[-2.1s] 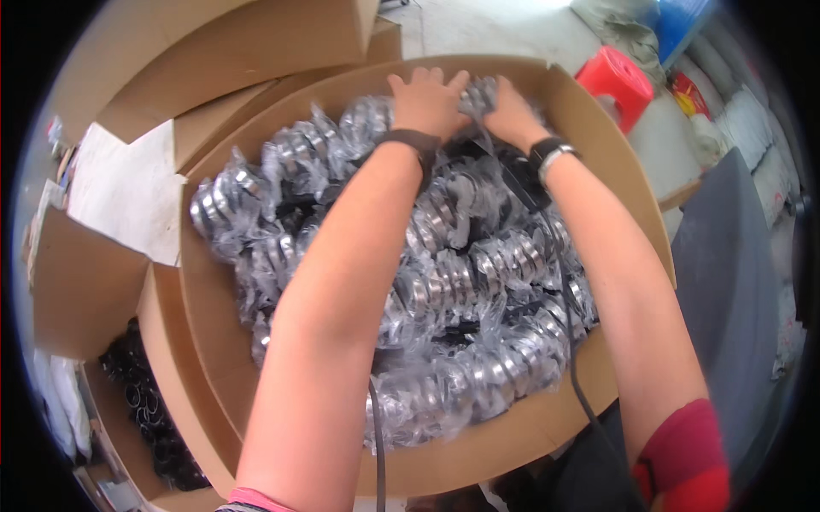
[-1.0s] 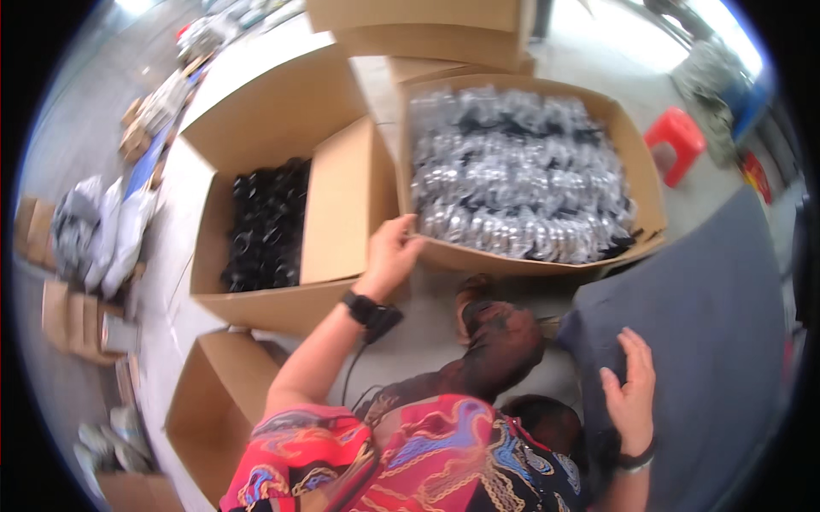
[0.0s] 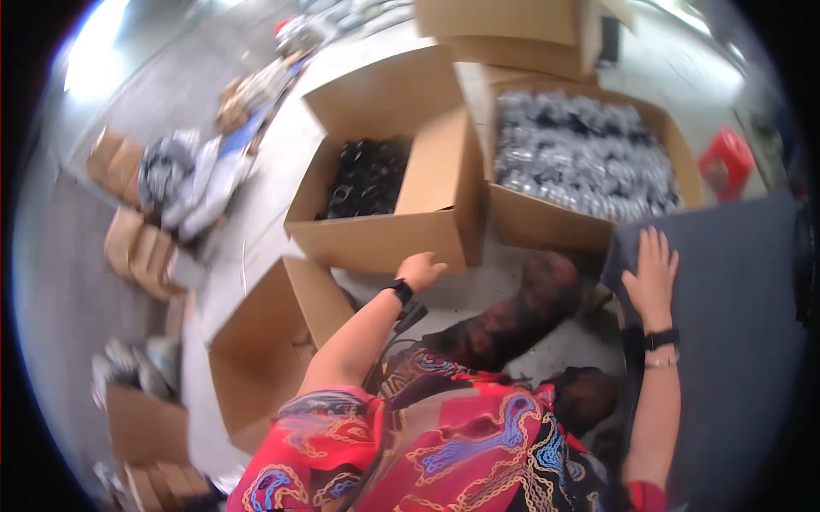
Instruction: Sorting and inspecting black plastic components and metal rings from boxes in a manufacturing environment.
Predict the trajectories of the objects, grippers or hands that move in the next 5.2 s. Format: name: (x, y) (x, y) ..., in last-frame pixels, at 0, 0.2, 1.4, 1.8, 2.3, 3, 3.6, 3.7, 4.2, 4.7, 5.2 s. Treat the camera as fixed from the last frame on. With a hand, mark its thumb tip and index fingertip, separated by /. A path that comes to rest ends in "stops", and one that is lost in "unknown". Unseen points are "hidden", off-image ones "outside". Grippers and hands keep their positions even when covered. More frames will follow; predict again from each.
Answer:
large cardboard box of black plastic parts: (387, 177) (387, 177) (387, 177) (387, 177) (387, 177) (387, 177) (387, 177) (393, 187) (391, 183) (415, 163) (403, 207)
left hand: (445, 267)/(433, 257) (442, 297)/(436, 283) (372, 374)/(372, 363) (373, 390)/(370, 387) (332, 182)/(327, 145) unknown
right hand: (633, 275)/(647, 233) (648, 277)/(658, 235) (668, 287)/(669, 242) (664, 287)/(665, 241) (656, 296)/(662, 251) (635, 314)/(647, 276) (651, 291)/(658, 247) (651, 297)/(659, 253) (655, 294)/(662, 249) (636, 273)/(646, 246) (651, 295)/(660, 248)

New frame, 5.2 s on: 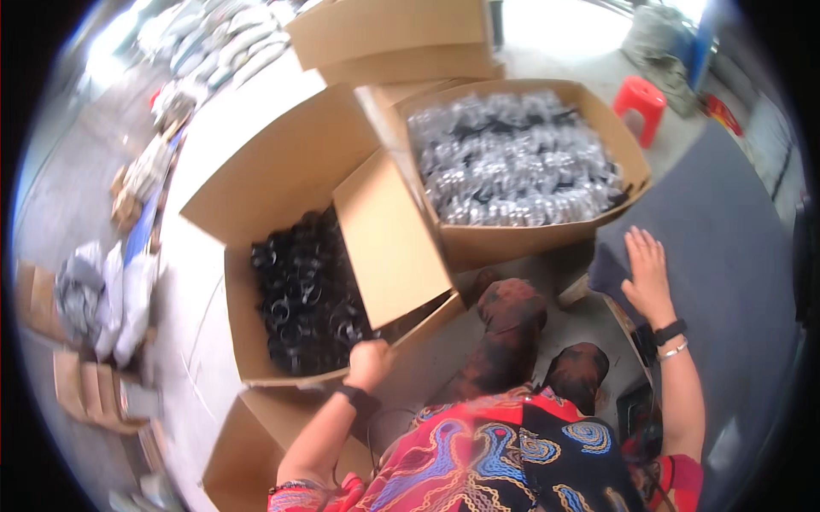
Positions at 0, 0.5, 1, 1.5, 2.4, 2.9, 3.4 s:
left hand: (393, 348)/(384, 351) (350, 278)/(358, 281) (526, 282)/(513, 261) (371, 288)/(370, 279) (308, 290)/(300, 298) (323, 292)/(320, 292) (352, 299)/(342, 296)
right hand: (634, 280)/(632, 235) (633, 278)/(628, 236) (509, 255)/(497, 230) (388, 237)/(398, 241) (370, 269)/(392, 262) (366, 276)/(389, 262) (363, 278)/(387, 262)

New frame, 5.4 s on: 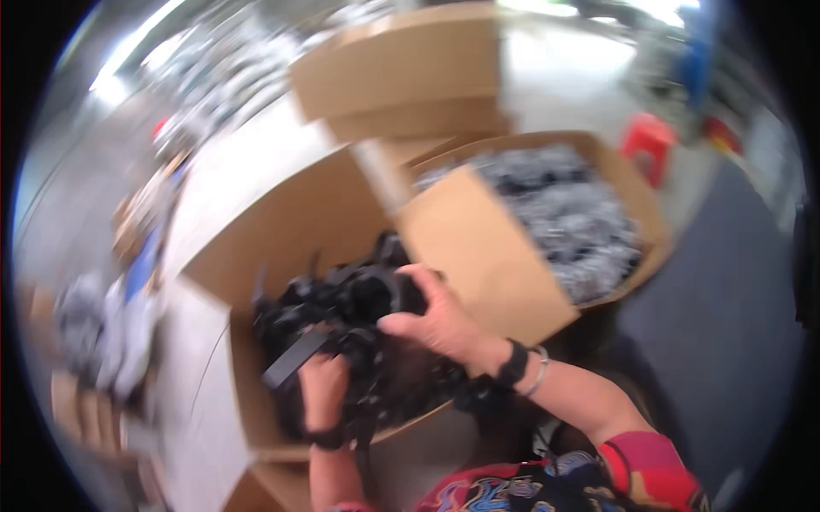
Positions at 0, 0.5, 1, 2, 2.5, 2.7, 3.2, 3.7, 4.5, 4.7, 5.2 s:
bunch of black plastic ring parts: (352, 314) (716, 278) (742, 285) (743, 292) (758, 292) stops
left hand: (346, 348)/(346, 331) (722, 309)/(731, 290) (743, 300)/(750, 292) (750, 296)/(764, 262) (424, 333)/(417, 310) (305, 368)/(300, 359) (314, 335)/(295, 331) (308, 320)/(281, 323) (305, 324)/(283, 323) (329, 322)/(302, 319) (337, 323)/(311, 321)
right hand: (380, 325)/(388, 283) (766, 339)/(770, 310) (767, 321)/(776, 312) (760, 311)/(766, 317) (776, 286)/(781, 277) (736, 243)/(734, 221) (374, 299)/(388, 290) (353, 296)/(373, 276) (346, 311)/(363, 291) (357, 309)/(370, 291) (354, 323)/(369, 301)

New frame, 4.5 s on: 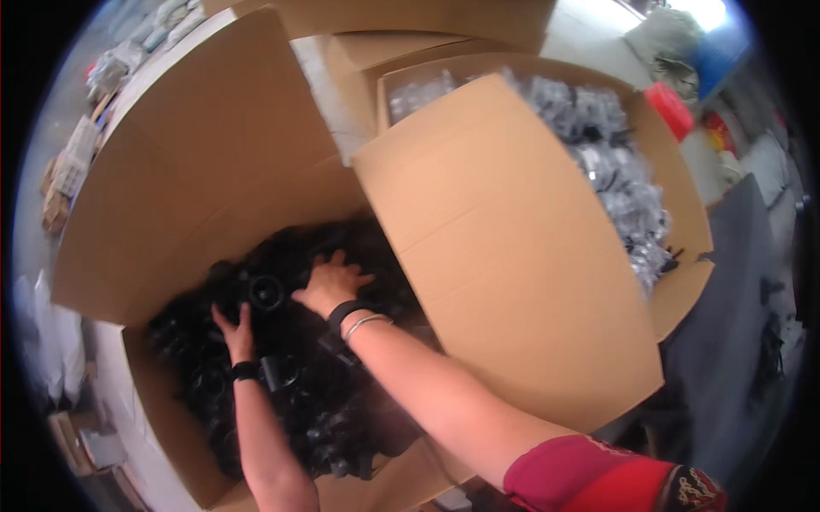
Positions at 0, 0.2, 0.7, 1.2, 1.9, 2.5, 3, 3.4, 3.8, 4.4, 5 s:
bunch of black plastic ring parts: (272, 294) (294, 289) (296, 298) (288, 292) (271, 336) hidden hidden (768, 373) stops
left hand: (245, 303)/(217, 299) (277, 304)/(240, 296) (289, 305)/(253, 297) (300, 325)/(259, 310) (282, 390)/(215, 361) unknown
right hand: (301, 294)/(327, 257) (318, 290)/(338, 257) (314, 311)/(335, 273) (313, 338)/(317, 303) (295, 403)/(282, 341) unknown

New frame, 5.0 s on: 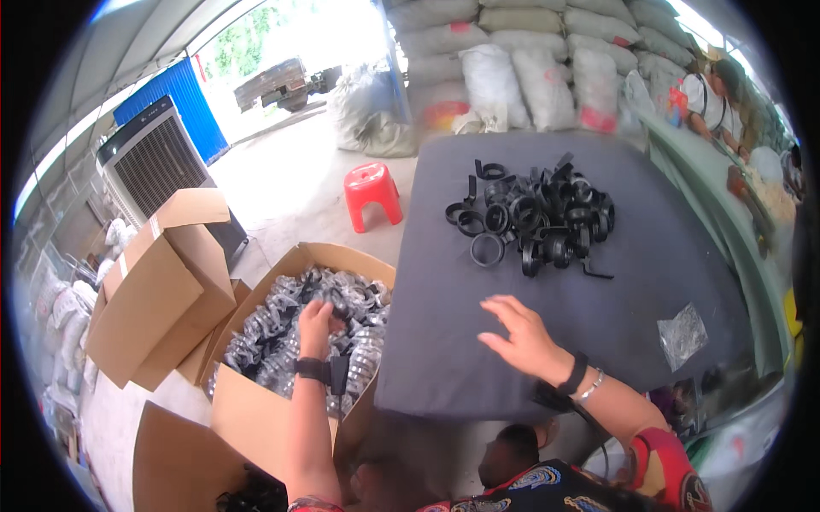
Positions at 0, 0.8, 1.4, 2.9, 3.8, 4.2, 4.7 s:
small handful of black plastic ring parts: hidden hidden (239, 511) (245, 507) (201, 488) (285, 378) (515, 255)
left hand: (332, 306)/(336, 311) (297, 413)/(306, 410) outside (265, 500)/(241, 507) (230, 500)/(206, 487) (307, 412)/(288, 367) (510, 291)/(523, 254)
right hand: (484, 338)/(485, 305) (528, 262)/(515, 238) (519, 269)/(509, 247) (451, 343)/(455, 320) (449, 358)/(445, 336) (588, 350)/(598, 331) (592, 355)/(604, 339)

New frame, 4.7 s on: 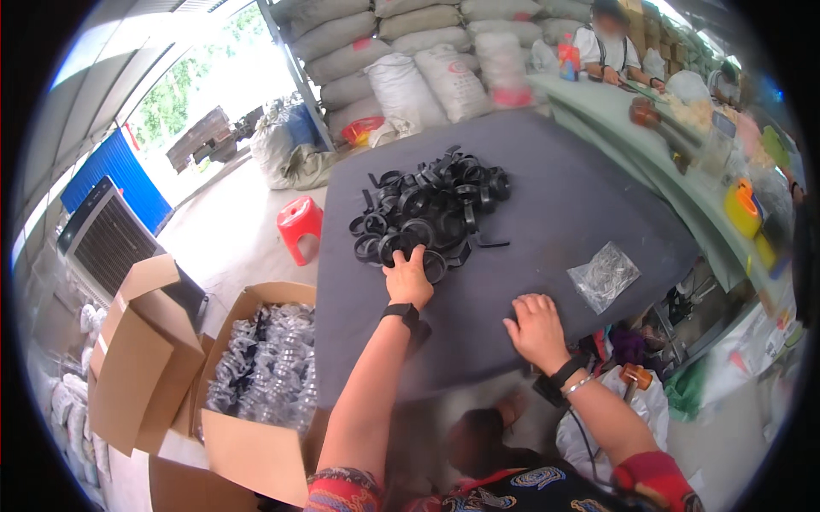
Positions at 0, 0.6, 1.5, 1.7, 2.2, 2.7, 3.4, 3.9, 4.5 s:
large cardboard box of black plastic parts: (231, 493) (231, 493) (231, 493) (231, 493) outside outside outside outside outside
small handful of black plastic ring parts: (410, 250) (419, 215) (433, 241) stops
left hand: (417, 283)/(420, 247) (437, 268)/(430, 215) (437, 300)/(436, 273) (394, 403)/(383, 385) outside outside outside outside outside
right hand: (507, 322)/(516, 303) (503, 324)/(513, 307) (512, 316)/(517, 302) (518, 305)/(521, 289) (524, 290)/(526, 275) (529, 286)/(530, 272) (524, 309)/(528, 293) (426, 386)/(416, 358) (368, 392)/(354, 384)

